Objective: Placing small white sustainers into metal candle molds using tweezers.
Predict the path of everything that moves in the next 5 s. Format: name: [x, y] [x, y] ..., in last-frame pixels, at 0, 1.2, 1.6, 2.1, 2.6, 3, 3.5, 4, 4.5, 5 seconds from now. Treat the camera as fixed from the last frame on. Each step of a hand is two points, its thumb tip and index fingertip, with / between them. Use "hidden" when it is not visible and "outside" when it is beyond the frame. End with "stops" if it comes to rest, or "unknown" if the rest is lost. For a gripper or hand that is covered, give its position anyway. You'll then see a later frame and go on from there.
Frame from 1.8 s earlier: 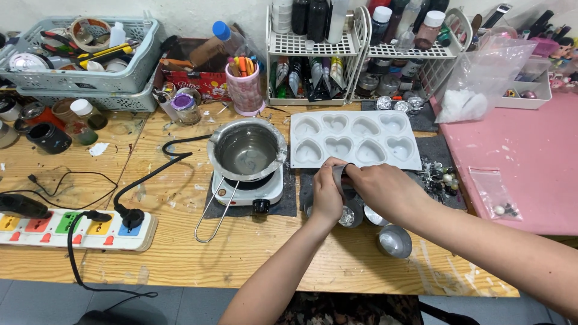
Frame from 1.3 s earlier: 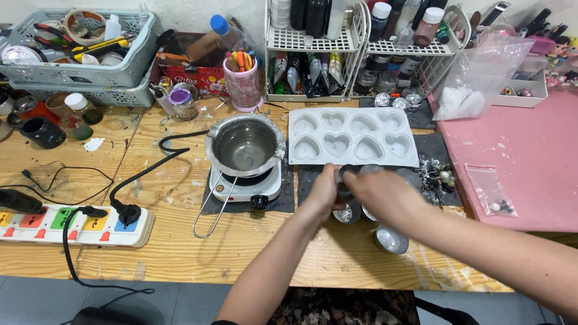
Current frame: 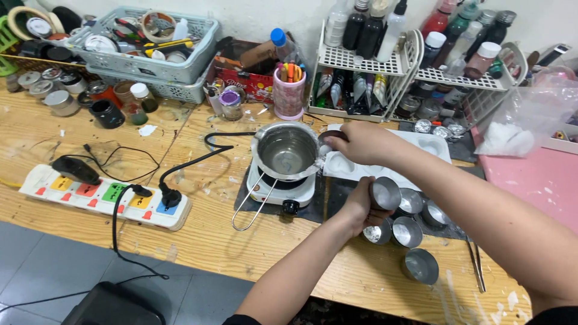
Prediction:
small metal candle mold cup: [384, 195] [392, 198] [387, 202] [387, 211] [392, 212] [391, 212] [387, 207] [390, 204] [396, 207] [396, 208]
metal spoon: [334, 137] [402, 192] [398, 193] [403, 197] [407, 200] [404, 202] [408, 198] [402, 174] [330, 137] [336, 133]
left hand: [370, 177]/[388, 202] [373, 179]/[400, 186] [373, 180]/[392, 193] [383, 187]/[397, 200] [386, 188]/[395, 206] [386, 188]/[389, 209] [380, 182]/[398, 195] [380, 180]/[389, 199] [384, 183]/[393, 205] [386, 185]/[397, 203]
right hand: [325, 142]/[342, 147] [426, 211]/[428, 204] [422, 212]/[419, 204] [421, 214]/[421, 207] [415, 209]/[417, 210] [409, 207]/[422, 214] [421, 209]/[434, 209] [410, 183]/[409, 182] [316, 152]/[349, 143] [323, 146]/[358, 141]

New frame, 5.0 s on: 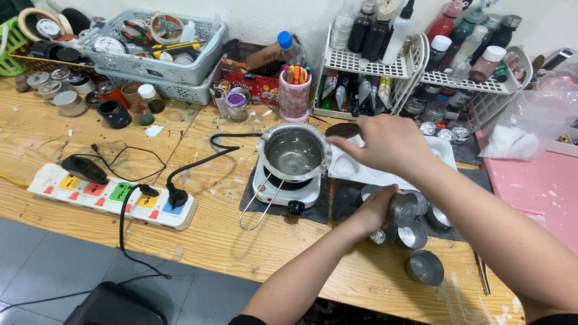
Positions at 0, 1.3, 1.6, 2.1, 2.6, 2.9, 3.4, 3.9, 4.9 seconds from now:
small metal candle mold cup: [403, 207] [395, 201] [400, 200] [396, 206] [397, 205] [397, 199] [398, 206] [394, 211] [390, 197]
metal spoon: [345, 131] [432, 199] [409, 205] [397, 210] [405, 206] [403, 198] [403, 204] [399, 212] [343, 142]
left hand: [393, 184]/[404, 202] [373, 184]/[402, 182] [380, 192]/[404, 186] [378, 194]/[401, 192] [386, 200]/[404, 191] [385, 184]/[403, 189] [390, 182]/[406, 194] [397, 188]/[407, 202] [371, 173]/[391, 184]
right hand: [332, 144]/[367, 139] [461, 221]/[459, 209] [446, 227]/[438, 205] [425, 234]/[424, 222] [405, 220]/[410, 226] [419, 224]/[416, 213] [424, 229]/[422, 221] [423, 237]/[421, 231] [342, 149]/[359, 152]

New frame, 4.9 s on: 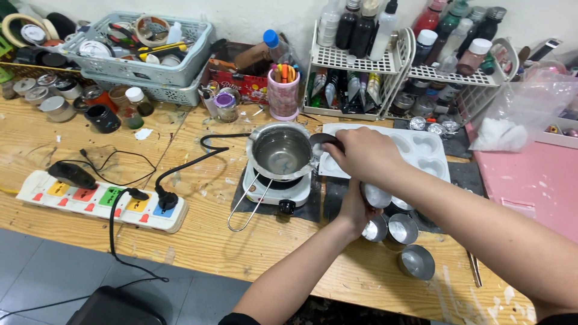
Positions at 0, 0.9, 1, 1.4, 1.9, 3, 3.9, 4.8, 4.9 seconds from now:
small metal candle mold cup: [376, 194] [385, 195] [390, 199] [388, 200] [381, 202] [380, 202] [377, 202] [385, 204] [385, 204]
metal spoon: [325, 140] [406, 195] [417, 202] [397, 188] [391, 190] [390, 190] [404, 192] [392, 204] [391, 204]
left hand: [357, 170]/[377, 181] [358, 170]/[390, 183] [368, 175]/[394, 187] [369, 185]/[387, 188] [368, 182]/[383, 190] [369, 181]/[383, 193] [366, 177]/[385, 192] [376, 185]/[389, 194] [378, 184]/[389, 193]
right hand: [324, 148]/[342, 150] [438, 203]/[451, 197] [440, 216]/[446, 206] [421, 209]/[421, 205] [413, 207]/[412, 200] [410, 206]/[413, 207] [413, 201]/[429, 207] [384, 213]/[396, 230] [384, 213]/[395, 232]

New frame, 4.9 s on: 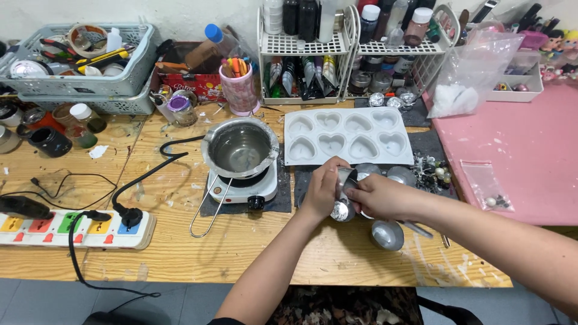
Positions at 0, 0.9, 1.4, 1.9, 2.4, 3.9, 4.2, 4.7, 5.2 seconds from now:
metal spoon: [352, 182] [280, 127] [266, 135] [272, 133] [270, 127] [359, 200] [357, 200] [355, 201] [357, 205]
left hand: [333, 166]/[348, 172] [315, 160]/[331, 174] [318, 161]/[334, 171] [323, 162]/[337, 170] [323, 163]/[340, 168] [345, 176]/[358, 183] [344, 173]/[356, 178] [329, 168]/[365, 170] [332, 169]/[367, 172]
right hand: [346, 192]/[359, 209] [274, 140]/[295, 142] [268, 143]/[287, 134] [277, 137]/[288, 133] [263, 147]/[296, 136] [297, 183]/[298, 180] [294, 184]/[291, 178] [266, 140]/[270, 133] [298, 136]/[309, 130]

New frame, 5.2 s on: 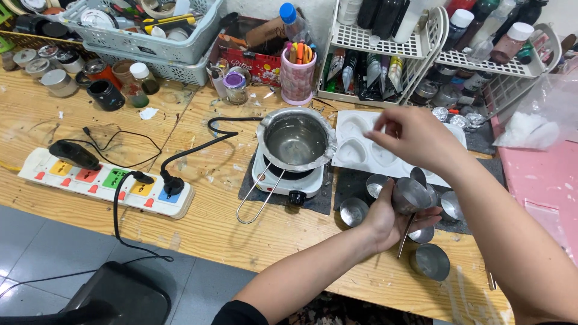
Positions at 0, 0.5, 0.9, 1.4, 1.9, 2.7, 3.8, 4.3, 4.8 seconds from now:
small metal candle mold cup: [409, 196] [404, 204] [399, 204] [404, 193] [395, 182] [401, 192] [406, 199] [414, 200] [419, 202]
metal spoon: [408, 224] [405, 231] [403, 232] [404, 222] [395, 158] [447, 187] [419, 192] [418, 200] [418, 207]
left hand: [388, 179]/[428, 191] [387, 179]/[425, 193] [384, 182]/[416, 192] [381, 179]/[422, 188] [370, 170]/[406, 170] [382, 166]/[409, 179] [395, 176]/[407, 193] [407, 183]/[414, 191] [411, 190]/[419, 190]
right hand: [369, 138]/[380, 134] [336, 186]/[331, 180] [331, 187]/[331, 183] [341, 129]/[345, 125] [438, 166]/[447, 168] [463, 195]/[458, 186] [433, 209]/[431, 204] [423, 208]/[424, 208] [412, 208]/[414, 222]

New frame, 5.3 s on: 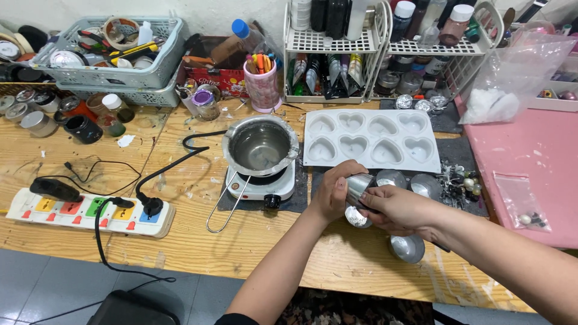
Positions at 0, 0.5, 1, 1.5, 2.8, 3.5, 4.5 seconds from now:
small metal candle mold cup: [358, 188] [356, 180] [356, 179] [346, 171] [351, 169] [363, 185] [365, 185]
metal spoon: [372, 195] [370, 193] [373, 194] [379, 182] [361, 157] [372, 177] [402, 215]
left hand: [345, 181]/[362, 175] [344, 175]/[358, 164] [340, 173]/[359, 163] [325, 160]/[346, 156] [327, 156]/[351, 152] [352, 162]/[370, 181] [354, 171]/[369, 172]
right hand: [362, 198]/[364, 215] [363, 186]/[369, 205] [363, 183]/[369, 200] [358, 161]/[367, 185] [376, 161]/[373, 151] [389, 194]/[387, 187] [367, 194]/[372, 210]

